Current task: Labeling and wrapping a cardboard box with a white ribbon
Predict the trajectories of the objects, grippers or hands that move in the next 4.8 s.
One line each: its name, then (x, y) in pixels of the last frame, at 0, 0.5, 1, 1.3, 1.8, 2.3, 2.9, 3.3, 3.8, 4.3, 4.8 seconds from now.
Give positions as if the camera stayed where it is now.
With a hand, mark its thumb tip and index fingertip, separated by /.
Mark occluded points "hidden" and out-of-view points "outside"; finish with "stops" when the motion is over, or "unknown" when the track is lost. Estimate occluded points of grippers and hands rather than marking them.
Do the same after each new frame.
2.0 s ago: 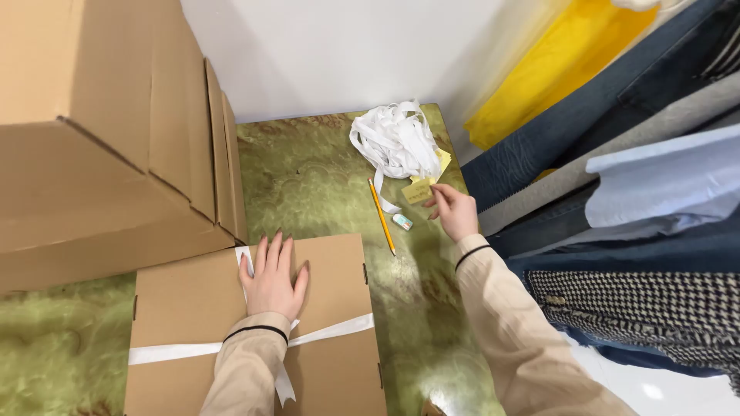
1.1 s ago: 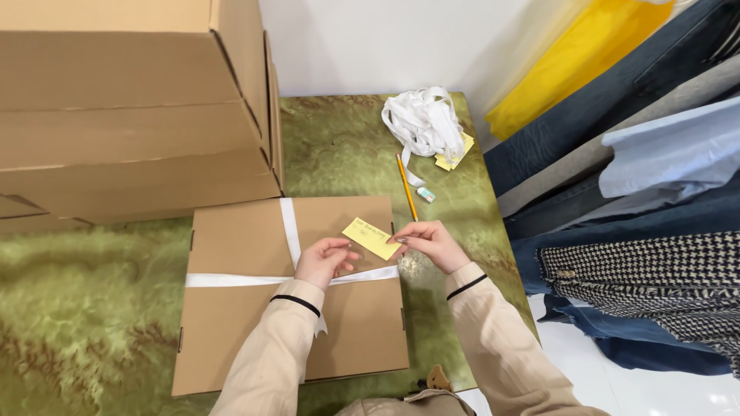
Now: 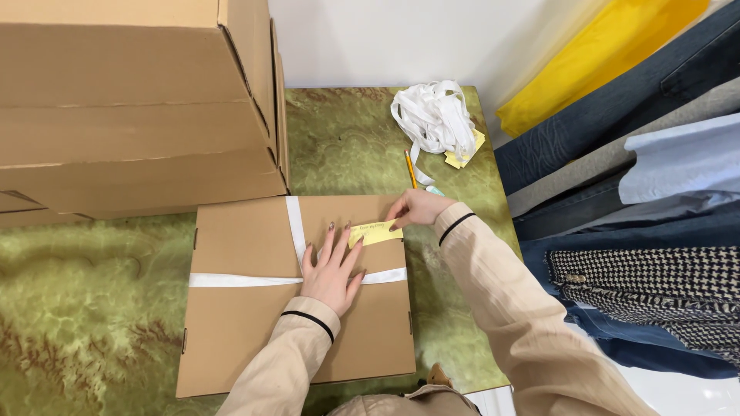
yellow paper label: (376, 232) (370, 224) stops
white and teal eraser: (435, 191) (435, 191) (435, 191) (432, 196) (420, 210) (378, 220) (361, 230) (360, 228) (366, 220) stops
left hand: (362, 272)/(362, 241) (366, 274)/(362, 244) (366, 275)/(361, 245) (365, 276)/(361, 246) (373, 273)/(361, 243) (381, 274)/(367, 242) stops
right hand: (392, 231)/(386, 225) (388, 213)/(381, 199) (429, 207)/(442, 194) (431, 204)/(442, 201) (421, 220)/(428, 206) (375, 226)/(375, 219) (362, 237)/(368, 234) (359, 235)/(366, 233) (364, 226)/(371, 223) (366, 222)/(374, 218) (363, 227)/(370, 224)

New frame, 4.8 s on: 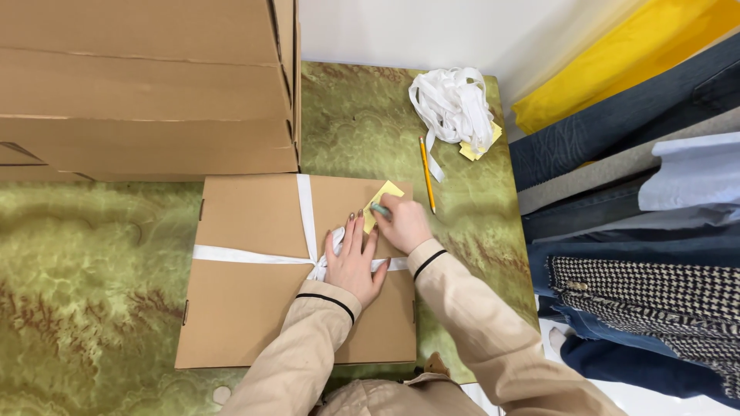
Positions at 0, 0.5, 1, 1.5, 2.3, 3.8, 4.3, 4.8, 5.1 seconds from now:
white and teal eraser: (380, 209) (379, 217) (382, 213) (385, 203) (380, 211) (389, 206) (432, 184) (458, 207) (464, 211)
right hand: (374, 215)/(382, 212) (375, 223)/(383, 221) (377, 220)/(384, 215) (380, 211)/(387, 206) (374, 218)/(382, 213) (384, 212)/(392, 208) (426, 186)/(431, 183) (452, 209)/(462, 207) (452, 201)/(472, 192)

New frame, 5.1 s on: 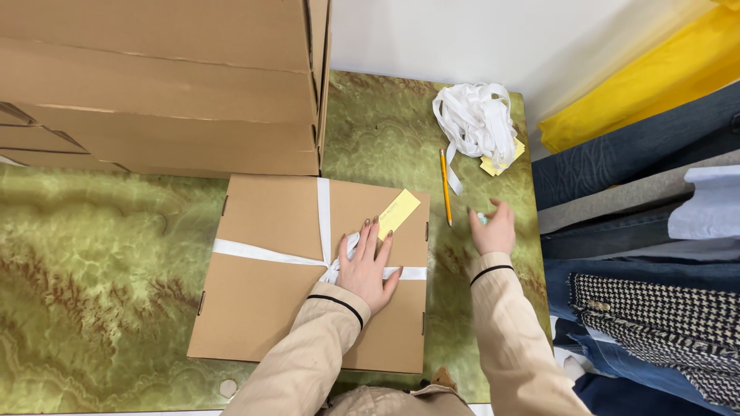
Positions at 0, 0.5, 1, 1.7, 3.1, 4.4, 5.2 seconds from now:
yellow pencil: (445, 188) (445, 188) (445, 188) (445, 188) (435, 191) (501, 207) (429, 215)
right hand: (470, 212)/(491, 204) (416, 192)/(416, 188) (418, 193)/(418, 192) (441, 222)/(458, 213) (432, 226)/(441, 225) (455, 200)/(459, 197) (389, 198)/(384, 215)

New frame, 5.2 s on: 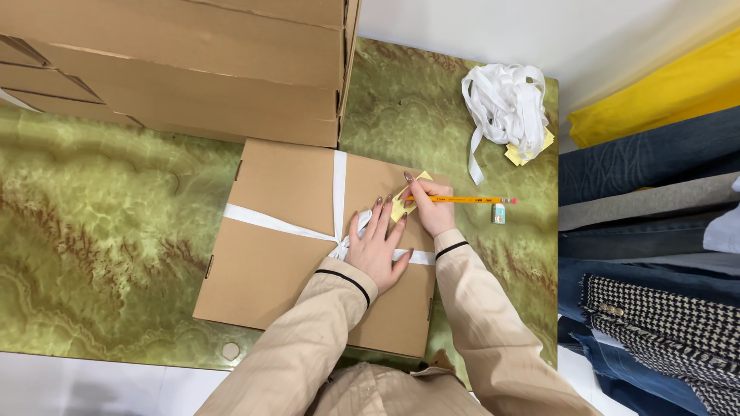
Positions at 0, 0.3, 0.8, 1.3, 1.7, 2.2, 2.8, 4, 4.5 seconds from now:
yellow pencil: (460, 199) (458, 195) (456, 192) (455, 192) (458, 192) (453, 207) (456, 186) (447, 189) (447, 189)
right hand: (408, 178)/(401, 196) (406, 181)/(408, 201) (401, 183)/(412, 201) (403, 182)/(412, 200) (401, 180)/(409, 197) (403, 182)/(404, 179) (401, 178)/(408, 198) stops

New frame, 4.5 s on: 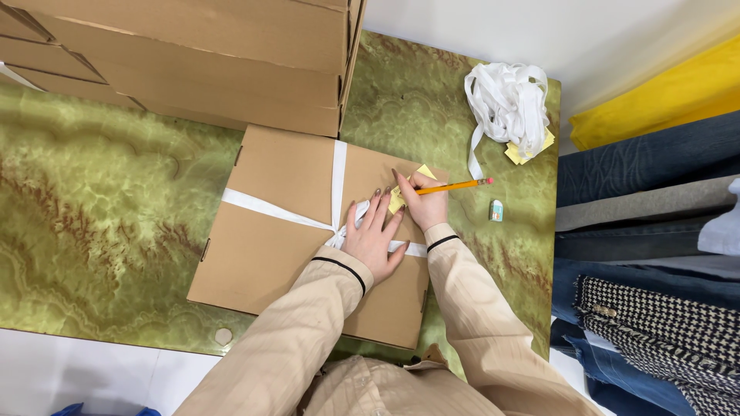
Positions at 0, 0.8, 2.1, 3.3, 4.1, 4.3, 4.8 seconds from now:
yellow pencil: (449, 186) (451, 187) (452, 183) (458, 186) (499, 182) (515, 173) (464, 151)
right hand: (398, 176)/(409, 194) (399, 177)/(408, 195) (405, 178)/(413, 197) (405, 175)/(415, 193) (456, 158)/(449, 178) (478, 161)/(470, 184) (466, 172)/(476, 170)

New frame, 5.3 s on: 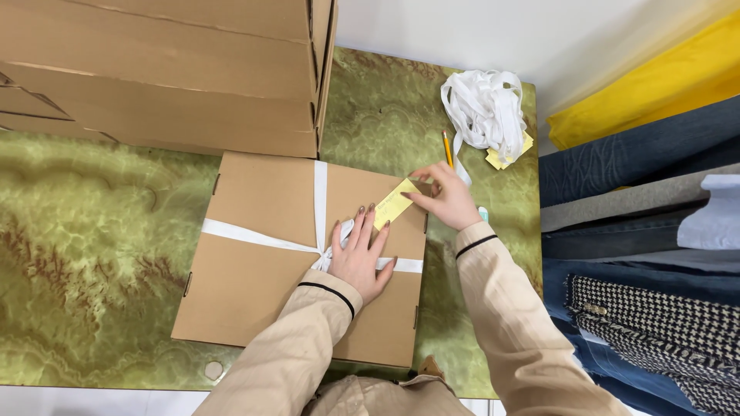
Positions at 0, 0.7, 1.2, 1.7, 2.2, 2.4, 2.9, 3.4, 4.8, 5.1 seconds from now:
ribbon-tied cardboard box: (310, 252) (310, 252) (310, 252) (310, 252) (310, 252) (310, 252) (310, 252) (310, 252) (322, 259) (295, 289)
yellow paper label: (395, 203) (398, 205) (397, 205) (395, 206) (403, 227) (400, 240) (388, 229) (388, 245) (386, 261) (357, 297)
left hand: (394, 260)/(388, 227) (397, 261)/(390, 229) (396, 261)/(389, 231) (394, 260)/(389, 232) (391, 260)/(386, 234) (378, 262)/(373, 244) (369, 270)/(358, 265) (364, 266)/(357, 264) (214, 278)/(201, 266) (170, 315)/(176, 298)
right hand: (410, 197)/(413, 177) (401, 206)/(404, 189) (397, 216)/(394, 190) (395, 221)/(394, 193) (400, 229)/(404, 214) (404, 241)/(404, 232) (395, 231)/(392, 225) (392, 246)/(389, 243) (389, 331)/(406, 305) (365, 367)/(379, 341)

